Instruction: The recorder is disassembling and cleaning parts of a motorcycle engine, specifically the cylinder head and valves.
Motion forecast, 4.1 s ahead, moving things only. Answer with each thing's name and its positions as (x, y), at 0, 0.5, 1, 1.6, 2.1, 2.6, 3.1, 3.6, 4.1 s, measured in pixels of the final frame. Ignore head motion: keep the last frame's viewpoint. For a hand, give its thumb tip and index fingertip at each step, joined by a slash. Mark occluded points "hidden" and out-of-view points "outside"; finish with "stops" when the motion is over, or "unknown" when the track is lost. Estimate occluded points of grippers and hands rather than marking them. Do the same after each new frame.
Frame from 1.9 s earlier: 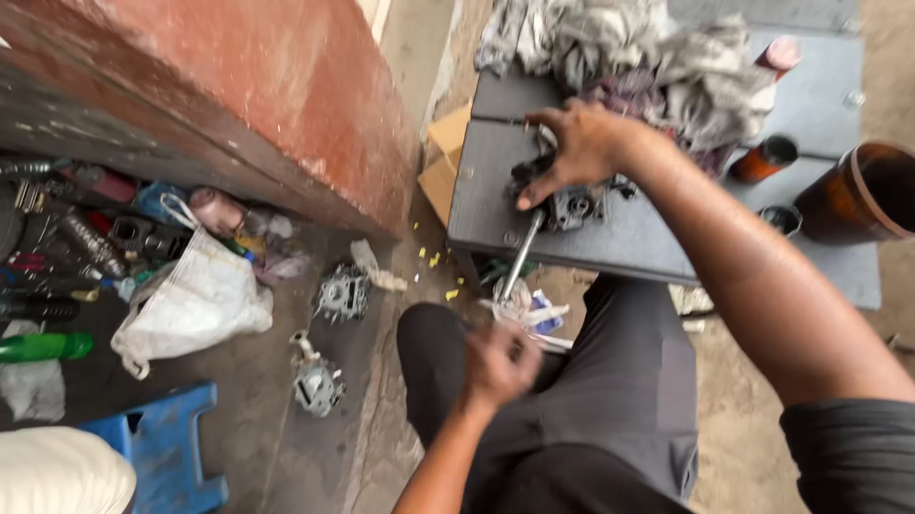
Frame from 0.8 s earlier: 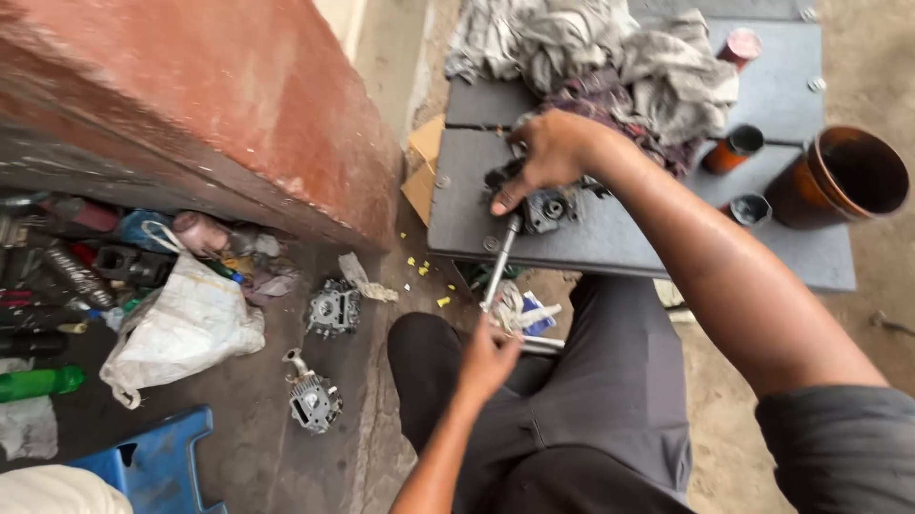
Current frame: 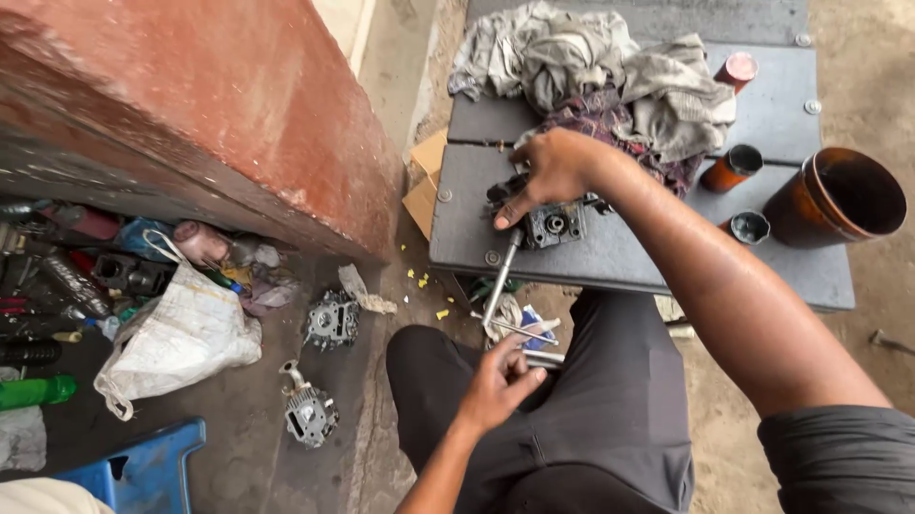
left hand: (527, 364)/(513, 347) (459, 318)/(464, 295) (508, 338)/(497, 312) (464, 315)/(453, 284) (525, 362)/(516, 321) (469, 314)/(466, 295) (525, 355)/(513, 362) (507, 332)/(502, 295) (496, 325)/(483, 312)
right hand: (502, 227)/(521, 157) (502, 225)/(520, 155) (501, 225)/(513, 140) (503, 227)/(519, 150) stops

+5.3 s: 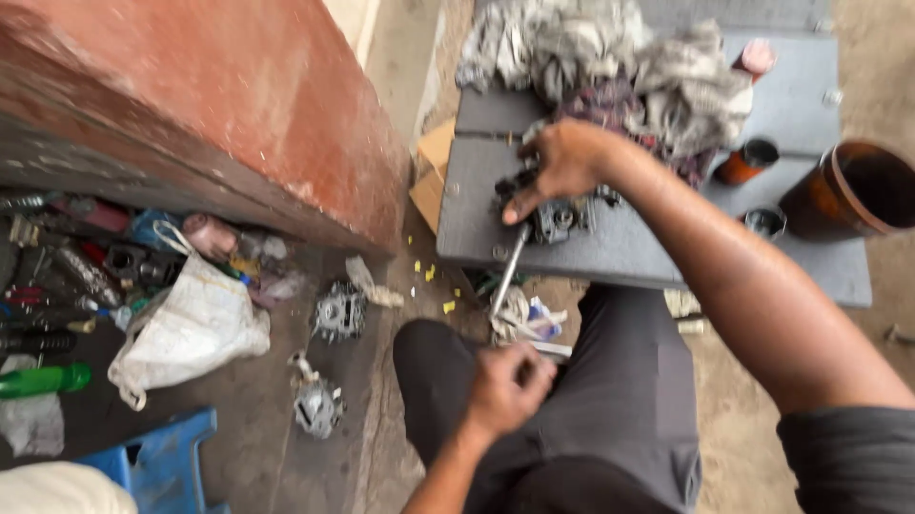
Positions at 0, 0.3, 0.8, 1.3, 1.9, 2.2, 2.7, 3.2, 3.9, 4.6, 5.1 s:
left hand: (541, 354)/(537, 332) (527, 350)/(515, 322) (502, 326)/(501, 330) (516, 329)/(509, 324) (499, 306)/(504, 295) (510, 291)/(500, 275) (479, 297)/(513, 303) (515, 293)/(505, 285) (512, 299)/(511, 292) (516, 305)/(508, 290) (481, 298)/(515, 304)
right hand: (509, 221)/(528, 151) (512, 221)/(529, 150) (512, 218)/(533, 139) (512, 219)/(532, 141) (511, 222)/(519, 126) (508, 231)/(511, 131) (508, 239)/(510, 153) (505, 239)/(510, 162) stops

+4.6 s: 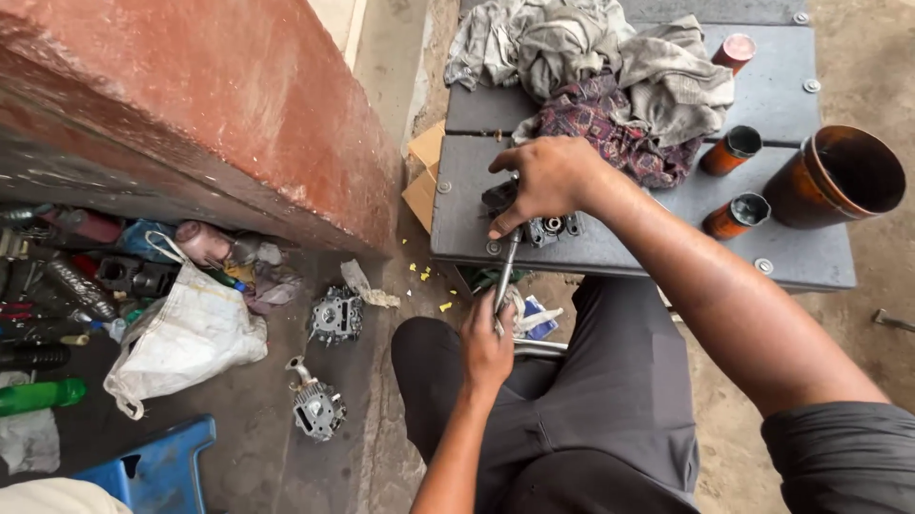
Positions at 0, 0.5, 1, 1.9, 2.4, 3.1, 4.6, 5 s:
left hand: (511, 305)/(502, 291) (476, 299)/(511, 305) (510, 293)/(508, 284) (480, 294)/(510, 300) (509, 287)/(504, 288) (563, 371)/(541, 314) (491, 319)/(488, 301) (461, 312)/(450, 294)
right hand: (498, 244)/(504, 170) (501, 240)/(505, 165) (498, 235)/(505, 163) (503, 239)/(508, 169) (502, 232)/(509, 164) (505, 222)/(515, 146) stops

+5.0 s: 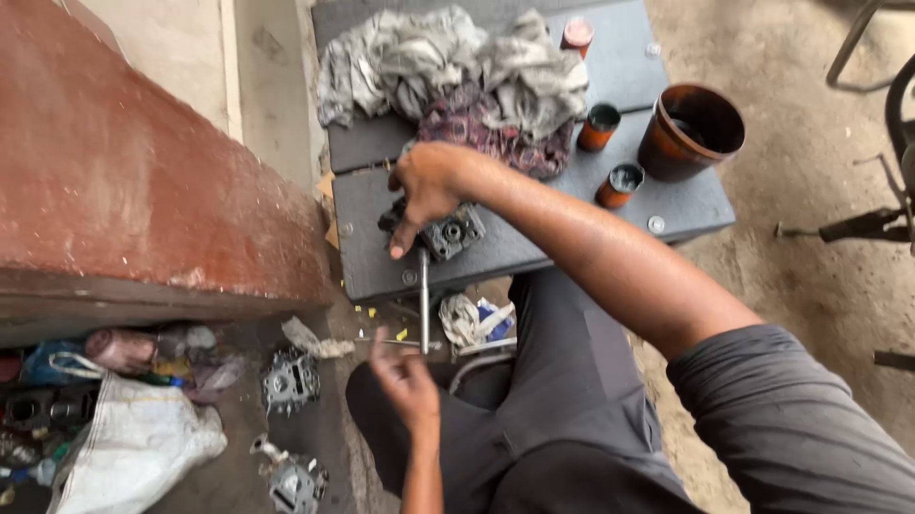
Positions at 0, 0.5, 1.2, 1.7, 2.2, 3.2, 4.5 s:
left hand: (401, 357)/(387, 342) (490, 369)/(460, 343) (478, 364)/(459, 341) (426, 349)/(421, 353) (500, 374)/(475, 334) (490, 369)/(468, 350) (415, 349)/(395, 330)
right hand: (401, 257)/(403, 184) (401, 256)/(405, 187) (404, 264)/(387, 167) (404, 260)/(396, 174) (399, 265)/(392, 182) (399, 267)/(387, 171) (402, 265)/(395, 177)

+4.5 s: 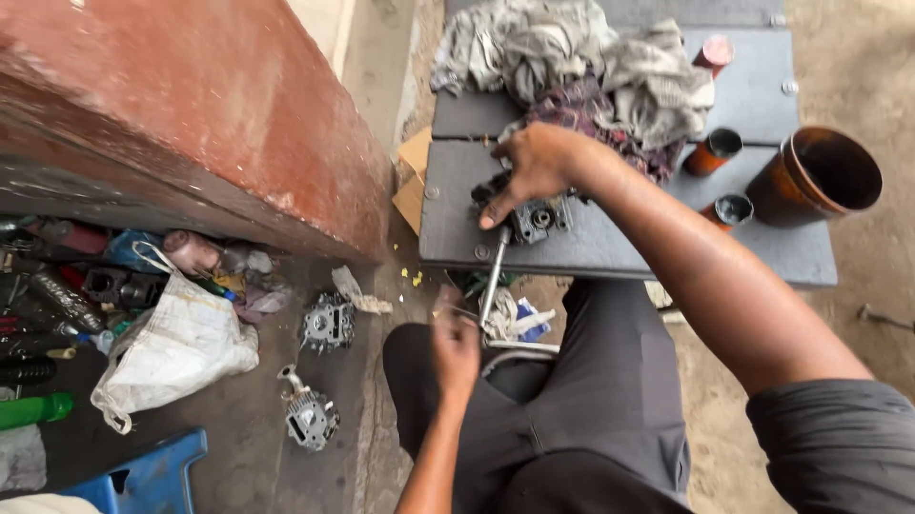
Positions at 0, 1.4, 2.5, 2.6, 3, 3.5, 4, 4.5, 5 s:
left hand: (467, 317)/(453, 294) (469, 321)/(456, 298) (501, 336)/(498, 328) (532, 359)/(522, 363) (500, 338)/(492, 327) (471, 324)/(461, 307) (526, 362)/(517, 359) (475, 325)/(470, 315) (522, 345)/(523, 321)
right hand: (489, 231)/(502, 150) (488, 236)/(495, 144) (487, 230)/(499, 156) (485, 228)/(491, 146) (498, 227)/(497, 161) (492, 228)/(499, 160) (488, 227)/(501, 162) (488, 224)/(508, 173) (482, 227)/(490, 144)

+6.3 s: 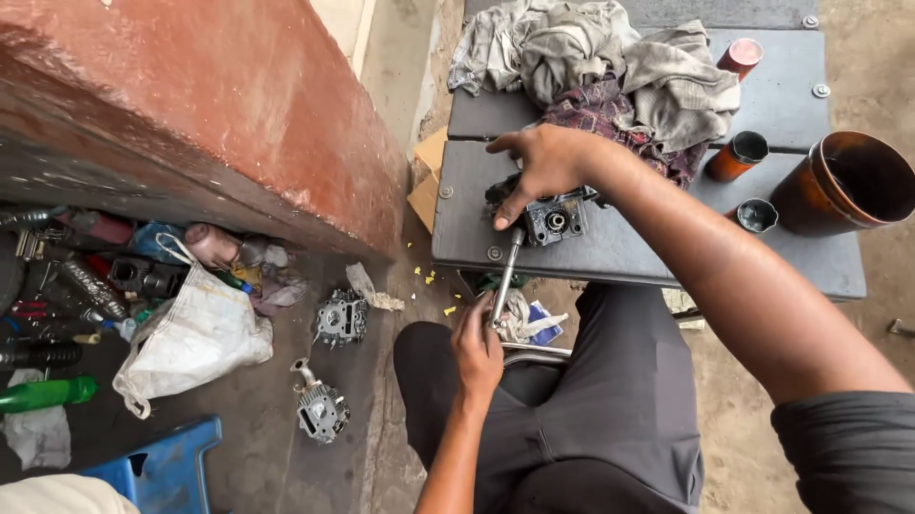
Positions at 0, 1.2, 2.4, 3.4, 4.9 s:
left hand: (487, 308)/(489, 289) (491, 283)/(515, 297) (511, 303)/(514, 295) (490, 319)/(485, 296) (531, 347)/(527, 339)
right hand: (505, 227)/(497, 141) (502, 238)/(489, 158) (512, 219)/(498, 133) (510, 226)/(526, 149) (504, 225)/(515, 148)

